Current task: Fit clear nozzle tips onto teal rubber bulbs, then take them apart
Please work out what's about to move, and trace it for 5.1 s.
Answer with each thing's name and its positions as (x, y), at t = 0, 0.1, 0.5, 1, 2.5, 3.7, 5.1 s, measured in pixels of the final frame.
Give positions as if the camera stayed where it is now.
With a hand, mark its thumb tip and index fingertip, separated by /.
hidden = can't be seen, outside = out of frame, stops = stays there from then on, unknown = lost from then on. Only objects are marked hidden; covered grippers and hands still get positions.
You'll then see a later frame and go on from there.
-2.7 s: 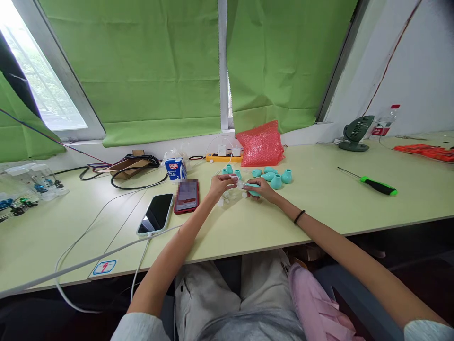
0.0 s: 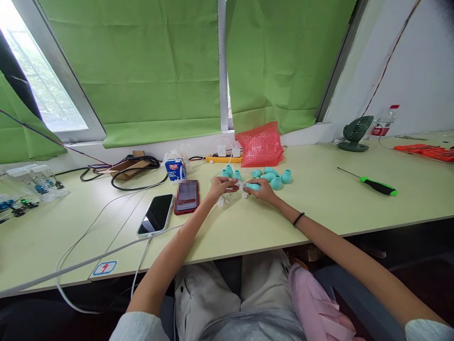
teal rubber bulb: (253, 188) (252, 188) (250, 190) (253, 191) (252, 192) (253, 189) (295, 172)
clear nozzle tip: (240, 186) (240, 186) (240, 186) (240, 186) (241, 181) (247, 175) (296, 158)
left hand: (239, 180)/(238, 183) (239, 180)/(238, 183) (239, 181)/(237, 185) (238, 181)/(238, 182) (239, 178)/(244, 180) (234, 173)/(238, 175) (230, 196)/(237, 196)
right hand: (244, 188)/(245, 190) (244, 188)/(244, 189) (242, 191)/(241, 186) (243, 188)/(243, 192) (246, 179)/(242, 188) (247, 176)/(245, 182) (292, 161)/(294, 161)

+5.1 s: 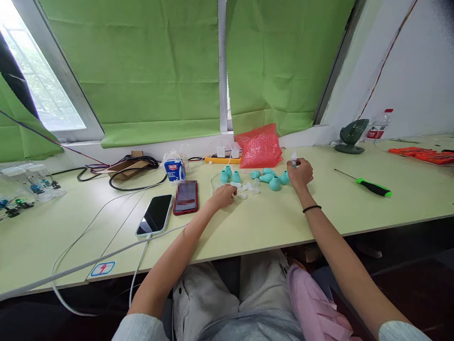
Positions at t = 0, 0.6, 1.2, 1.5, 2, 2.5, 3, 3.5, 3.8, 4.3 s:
teal rubber bulb: (293, 173) (286, 181) stops
clear nozzle tip: (294, 159) (289, 168) (290, 168) (290, 169) stops
right hand: (290, 163)/(292, 163) (284, 170)/(287, 168) (283, 165)/(285, 164) (278, 163)/(279, 159) (250, 195)/(247, 192) (252, 192)/(249, 186) (246, 189)/(243, 188) stops

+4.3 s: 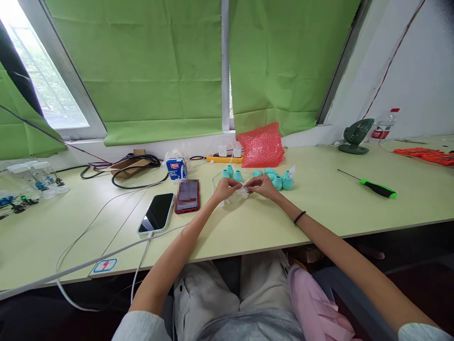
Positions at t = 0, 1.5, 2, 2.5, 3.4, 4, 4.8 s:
clear nozzle tip: (244, 190) (244, 190) (244, 188) (242, 188) (232, 181) (231, 177) (231, 177)
left hand: (241, 185)/(243, 187) (241, 190)/(245, 187) (244, 191)/(244, 186) (242, 191)/(244, 184) (234, 183)/(233, 175) (233, 179)/(232, 171) (232, 177)/(228, 171)
right hand: (245, 189)/(244, 187) (246, 188)/(246, 186) (247, 185)/(246, 183) (246, 189)/(244, 184) (242, 183)/(242, 168) (238, 181)/(238, 172) (237, 187)/(235, 178)

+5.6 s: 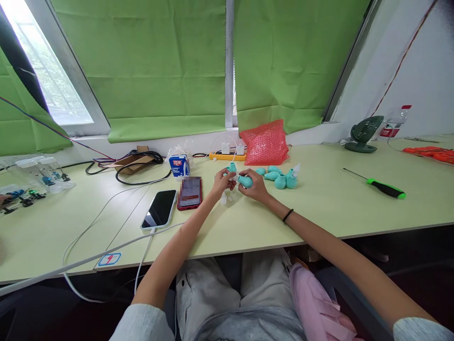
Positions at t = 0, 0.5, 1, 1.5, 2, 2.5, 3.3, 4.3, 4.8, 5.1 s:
teal rubber bulb: (245, 181) (242, 185) (242, 185) (245, 190) (250, 192) (250, 192) (239, 189) (241, 189) (246, 192) (244, 191)
clear nozzle tip: (236, 177) (234, 180) (235, 181) (237, 184) (239, 185) (239, 186) (232, 183) stops
right hand: (242, 185)/(239, 176) (238, 187)/(236, 183) (237, 188)/(238, 188) (235, 192)/(239, 191) (238, 191)/(244, 192) (238, 191)/(243, 194) (235, 192)/(236, 189) (234, 194)/(238, 191) (237, 193)/(240, 192) (235, 186)/(237, 189)

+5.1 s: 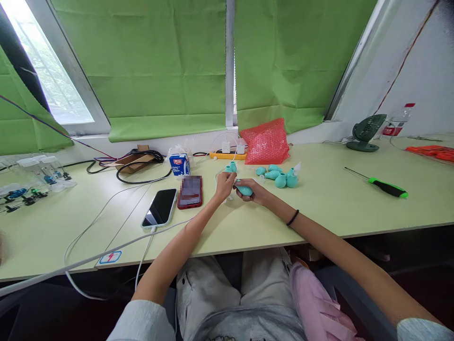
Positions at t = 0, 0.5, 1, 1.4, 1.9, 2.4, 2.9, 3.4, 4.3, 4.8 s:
teal rubber bulb: (245, 190) (252, 173) (251, 176) (252, 175) (249, 182) (249, 182) (247, 183) (249, 183) (252, 187) (250, 184)
clear nozzle tip: (236, 182) (247, 166) (246, 169) (246, 170) (241, 178) stops
left hand: (235, 174)/(231, 183) (232, 179)/(236, 175) (235, 190)/(239, 186) (237, 189)/(237, 188) (233, 173)/(232, 169) (237, 172)/(235, 172) (238, 171)/(235, 173) (237, 173)/(235, 174) (239, 173)/(238, 176) (239, 172)/(238, 178)
right hand: (236, 185)/(238, 188) (246, 170)/(247, 175) (244, 173)/(246, 178) (245, 174)/(247, 179) (242, 182)/(244, 185) (242, 182)/(246, 185) (240, 182)/(243, 186) (240, 181)/(246, 188) (241, 183)/(244, 184) (241, 182)/(243, 186)

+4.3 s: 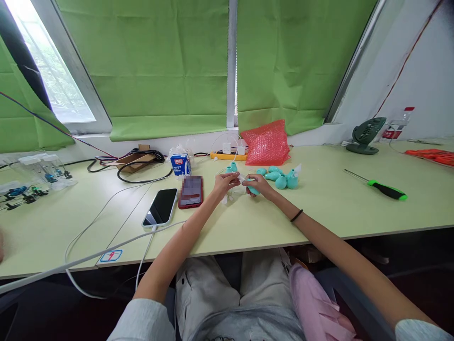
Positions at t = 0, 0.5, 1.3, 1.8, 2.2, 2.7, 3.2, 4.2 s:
teal rubber bulb: (253, 188) (251, 184) (252, 190) (251, 188) (249, 188) (251, 188) (253, 188) (261, 174)
clear nozzle tip: (242, 180) (241, 181) (241, 177) (241, 176) (241, 175) (243, 175) (244, 176) (256, 166)
left hand: (240, 173)/(239, 176) (240, 173)/(239, 179) (240, 172)/(243, 176) (239, 167)/(244, 171) (241, 170)/(246, 171) (242, 169)/(247, 172) (246, 172)/(245, 181) (242, 186)/(240, 187)
right hand: (242, 184)/(245, 185) (241, 182)/(244, 187) (239, 179)/(243, 185) (241, 175)/(242, 181) (242, 176)/(239, 180) (244, 175)/(242, 180) (247, 172)/(242, 180) (254, 169)/(254, 165)

